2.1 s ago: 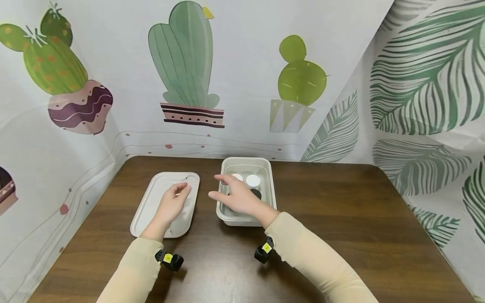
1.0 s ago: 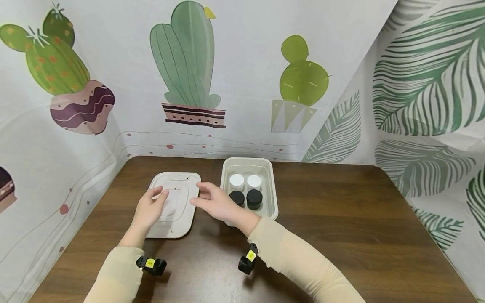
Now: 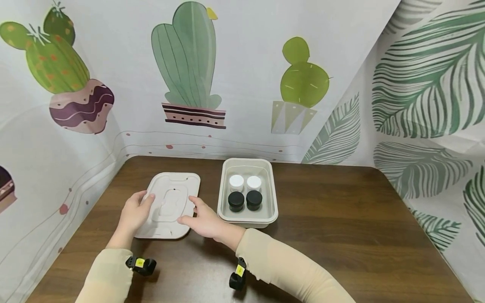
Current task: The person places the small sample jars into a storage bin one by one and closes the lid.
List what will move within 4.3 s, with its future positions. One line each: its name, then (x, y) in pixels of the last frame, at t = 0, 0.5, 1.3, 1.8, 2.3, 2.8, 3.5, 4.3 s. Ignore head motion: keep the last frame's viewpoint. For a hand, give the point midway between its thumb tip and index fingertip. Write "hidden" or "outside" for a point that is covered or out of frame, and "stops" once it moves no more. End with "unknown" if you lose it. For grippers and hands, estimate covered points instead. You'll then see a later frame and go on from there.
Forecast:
white plastic bin lid: (168, 204) (168, 204) (169, 202) (170, 197) (173, 196) (179, 195) (191, 194) (203, 192)
left hand: (148, 192) (143, 195) (139, 196) (138, 189) (145, 182) (155, 180) (174, 181) (186, 179)
right hand: (184, 207) (183, 216) (186, 214) (187, 215) (185, 215) (183, 202) (182, 195) (195, 184)

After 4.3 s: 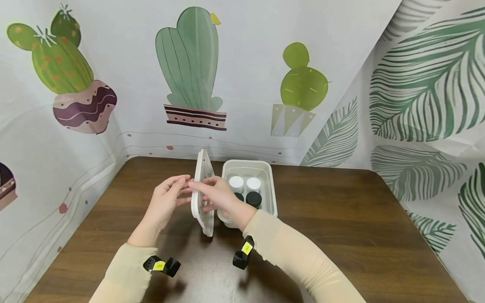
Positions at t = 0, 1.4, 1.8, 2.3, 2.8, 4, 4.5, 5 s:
white plastic bin lid: (204, 192) (199, 188) (199, 187) (197, 185) (198, 185) (215, 185) (222, 186) (230, 186)
left hand: (187, 179) (191, 199) (181, 194) (170, 188) (166, 185) (180, 181) (186, 178) (195, 178)
right hand: (196, 184) (202, 176) (212, 176) (223, 178) (228, 180) (248, 179) (255, 180) (264, 181)

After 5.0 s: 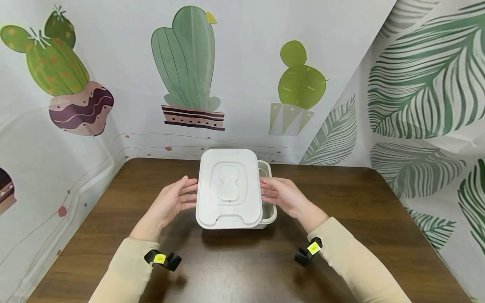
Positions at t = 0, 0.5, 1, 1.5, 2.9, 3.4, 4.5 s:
white plastic bin lid: (229, 186) (235, 186) (242, 185) (244, 184) (247, 185) stops
left hand: (194, 179) (201, 179) (209, 178) (215, 177) (223, 180) stops
right hand: (263, 181) (269, 181) (274, 180) (276, 178) (275, 183) stops

